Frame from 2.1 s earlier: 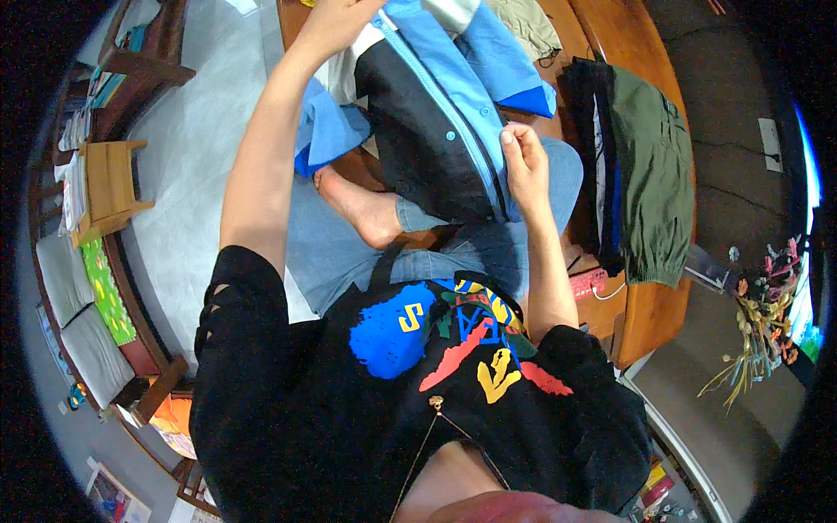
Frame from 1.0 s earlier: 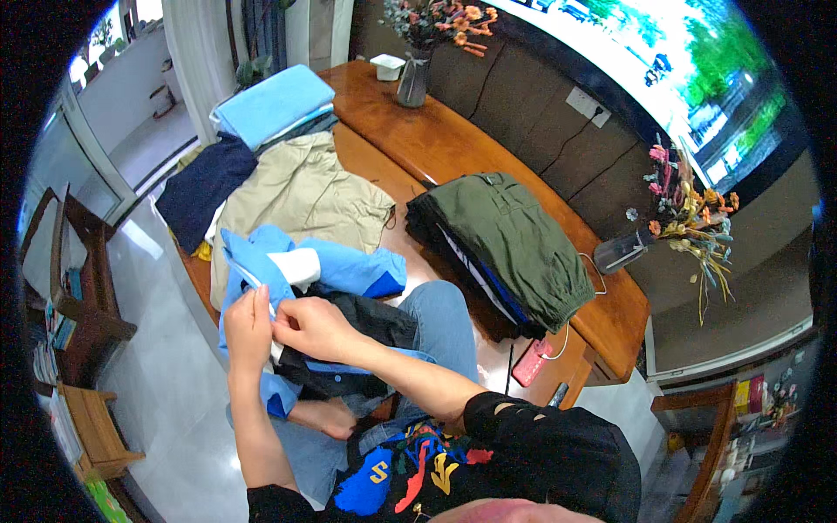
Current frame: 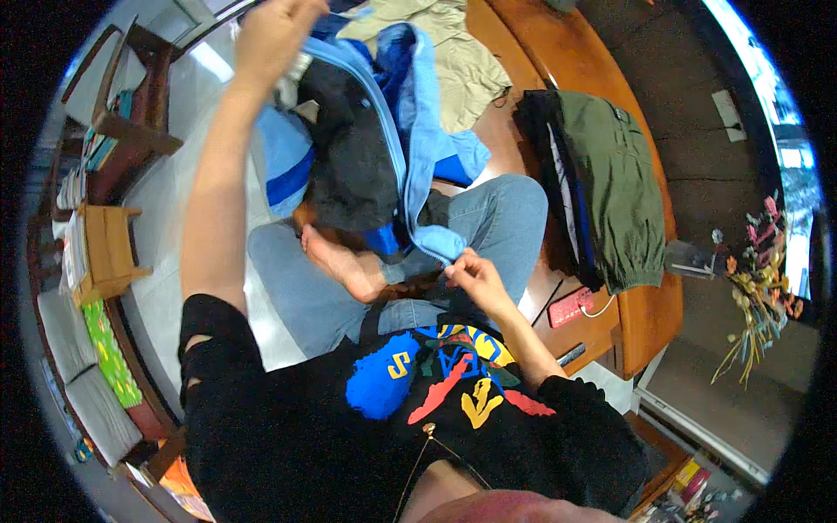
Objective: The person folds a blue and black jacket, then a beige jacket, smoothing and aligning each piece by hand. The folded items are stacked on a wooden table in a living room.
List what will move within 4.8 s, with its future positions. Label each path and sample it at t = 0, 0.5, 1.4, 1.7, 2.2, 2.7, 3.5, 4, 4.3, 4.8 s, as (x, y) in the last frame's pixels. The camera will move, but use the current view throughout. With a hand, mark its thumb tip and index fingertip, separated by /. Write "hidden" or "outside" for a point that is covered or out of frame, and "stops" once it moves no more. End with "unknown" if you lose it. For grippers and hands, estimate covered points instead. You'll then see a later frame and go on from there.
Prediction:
blue, white and black hooded jacket: (366, 124) (362, 139) (379, 172) (402, 209) (405, 111) (391, 121) (401, 146) (367, 210) (368, 206) (356, 218)
left hand: outside (359, 229)/(310, 203) (325, 130)/(300, 118) (398, 130)/(388, 112) outside (378, 249)/(355, 208) (235, 227)/(233, 213) (227, 230)/(246, 223) (240, 263)/(259, 249) (242, 318)/(260, 312)
right hand: (446, 271)/(455, 280) (463, 238)/(465, 246) (466, 156)/(461, 147) (521, 270)/(513, 264) (570, 112)/(580, 95) (440, 173)/(463, 151) (595, 146)/(598, 131) (551, 258)/(508, 212) (416, 114)/(410, 136) (439, 83)/(444, 87)

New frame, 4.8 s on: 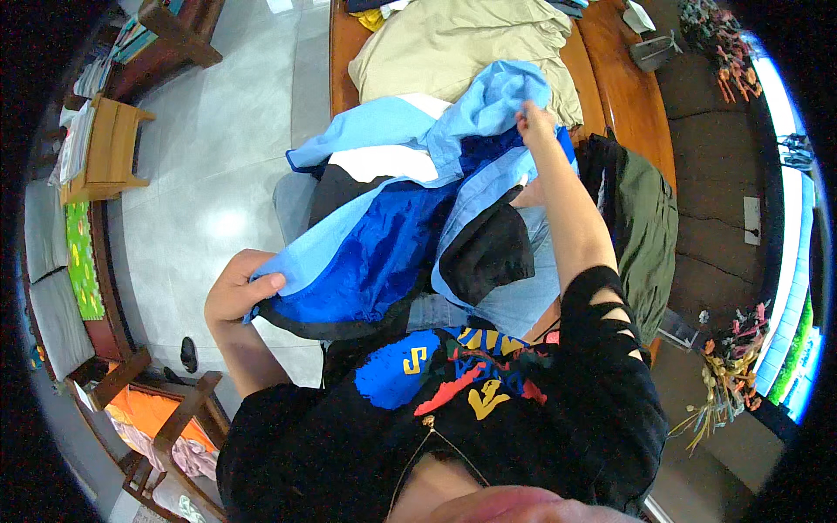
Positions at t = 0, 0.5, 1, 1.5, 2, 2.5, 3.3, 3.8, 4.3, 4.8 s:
blue, white and black hooded jacket: (418, 203) (441, 148) (434, 153) (433, 165) (431, 164) (434, 167) (440, 172) stops
left hand: (278, 281)/(292, 275) (418, 203)/(420, 187) (408, 238)/(416, 213) (400, 218)/(400, 206) (393, 214)/(393, 209) (427, 251)/(420, 236) (444, 264)/(453, 220) (431, 253)/(446, 200) (435, 240)/(429, 235) (439, 242)/(434, 245)
right hand: (524, 97)/(526, 102) outside (412, 257)/(431, 234) (386, 273)/(396, 255) (395, 253)/(405, 241) (458, 220)/(464, 196) (454, 232)/(463, 206) (433, 257)/(422, 279) (461, 226)/(462, 235) (452, 230)/(455, 240)

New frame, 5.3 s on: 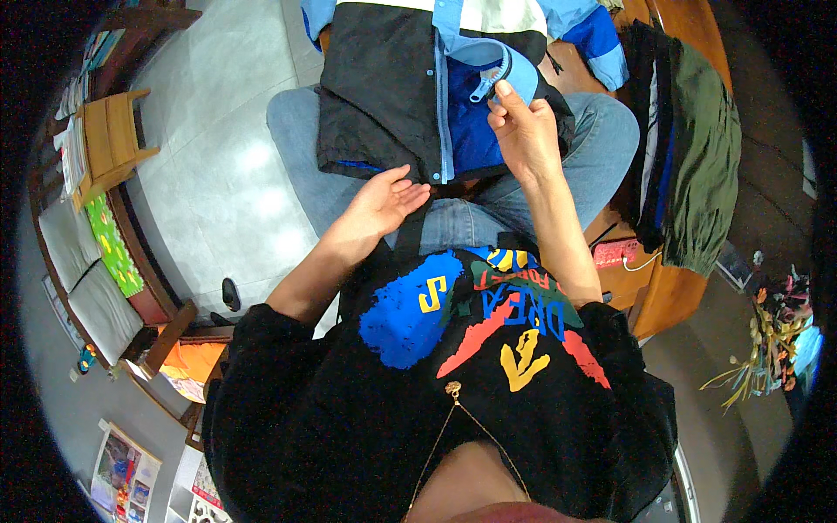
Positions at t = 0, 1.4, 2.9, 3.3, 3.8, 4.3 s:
left hand: (404, 168)/(412, 180) (461, 83)/(465, 80) (477, 92)/(475, 97) (468, 84)/(469, 102) (471, 100)/(472, 114) (461, 91)/(473, 101)

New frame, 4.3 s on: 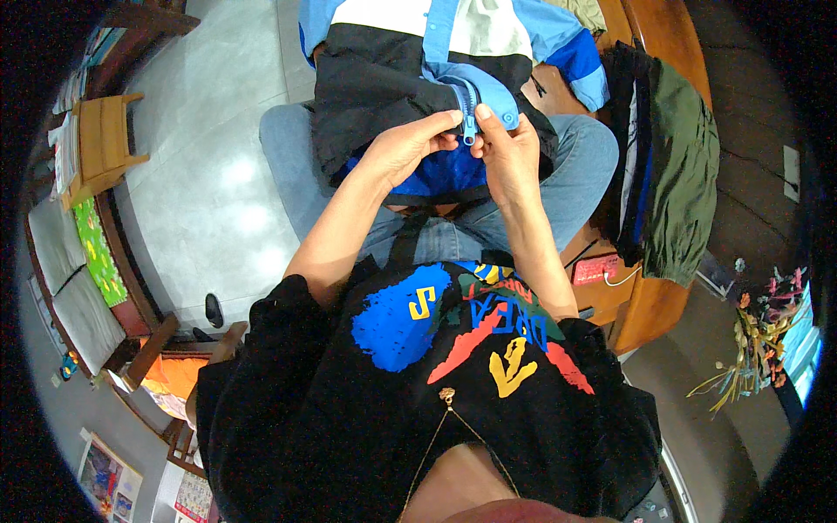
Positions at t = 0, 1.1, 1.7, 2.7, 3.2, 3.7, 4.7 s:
blue, white and black hooded jacket: (437, 65) (436, 68) (436, 68) (471, 30) (462, 21) (445, 39) (436, 70)
left hand: (451, 112)/(461, 122) (433, 112)/(436, 132) (433, 119)/(434, 149) (423, 129)/(413, 159) (416, 139)/(405, 166) (435, 141)/(427, 173) (430, 210)/(418, 229)
right hand: (480, 106)/(483, 115) (472, 106)/(460, 131) (472, 132)/(472, 118) (448, 148)/(448, 140) (438, 145)/(441, 140) (454, 135)/(456, 131) (446, 119)/(452, 85)

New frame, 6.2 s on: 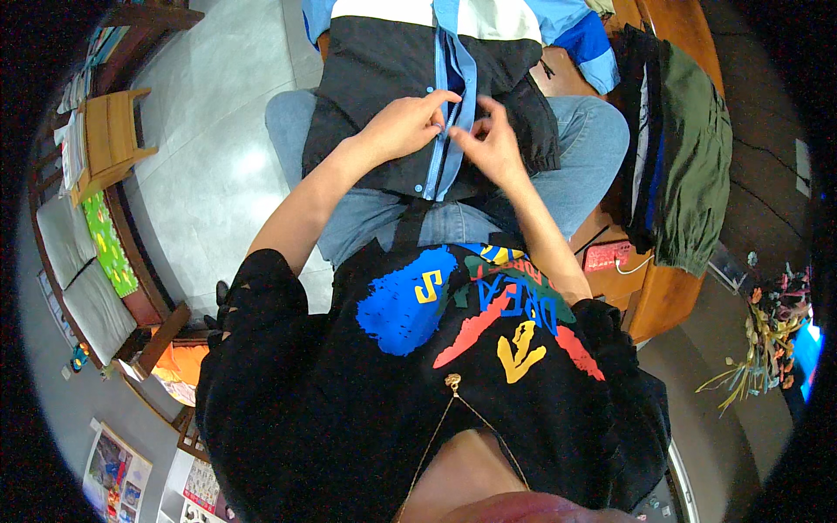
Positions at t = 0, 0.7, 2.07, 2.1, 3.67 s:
blue, white and black hooded jacket: (442, 59) (441, 54) (432, 42) (432, 42) (540, 33)
left hand: (437, 128)/(457, 99) (441, 63)/(443, 57) (408, 88)/(406, 62) (403, 96)/(399, 69) (117, 152)/(117, 94)
right hand: (450, 134)/(480, 100) (439, 206)/(456, 211) (518, 139)/(532, 108) (519, 145)/(531, 109) (787, 233)/(793, 229)

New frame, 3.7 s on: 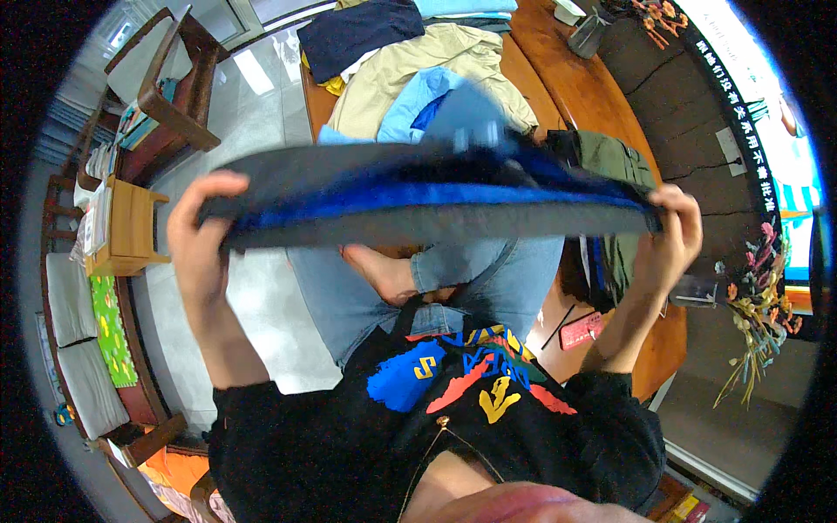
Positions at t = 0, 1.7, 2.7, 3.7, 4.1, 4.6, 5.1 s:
blue, white and black hooded jacket: (438, 177) (451, 130) (451, 148) (445, 167) stops
left hand: (233, 215)/(244, 181) (355, 223)/(363, 211) (352, 265)/(350, 252) (406, 194)/(399, 170) (399, 185)/(389, 167) (336, 88)/(336, 84) (266, 119)/(254, 127)
right hand: (667, 203)/(666, 195) (500, 208)/(501, 196) (511, 269)/(521, 268) (457, 171)/(476, 156) (457, 176)/(474, 163) stops

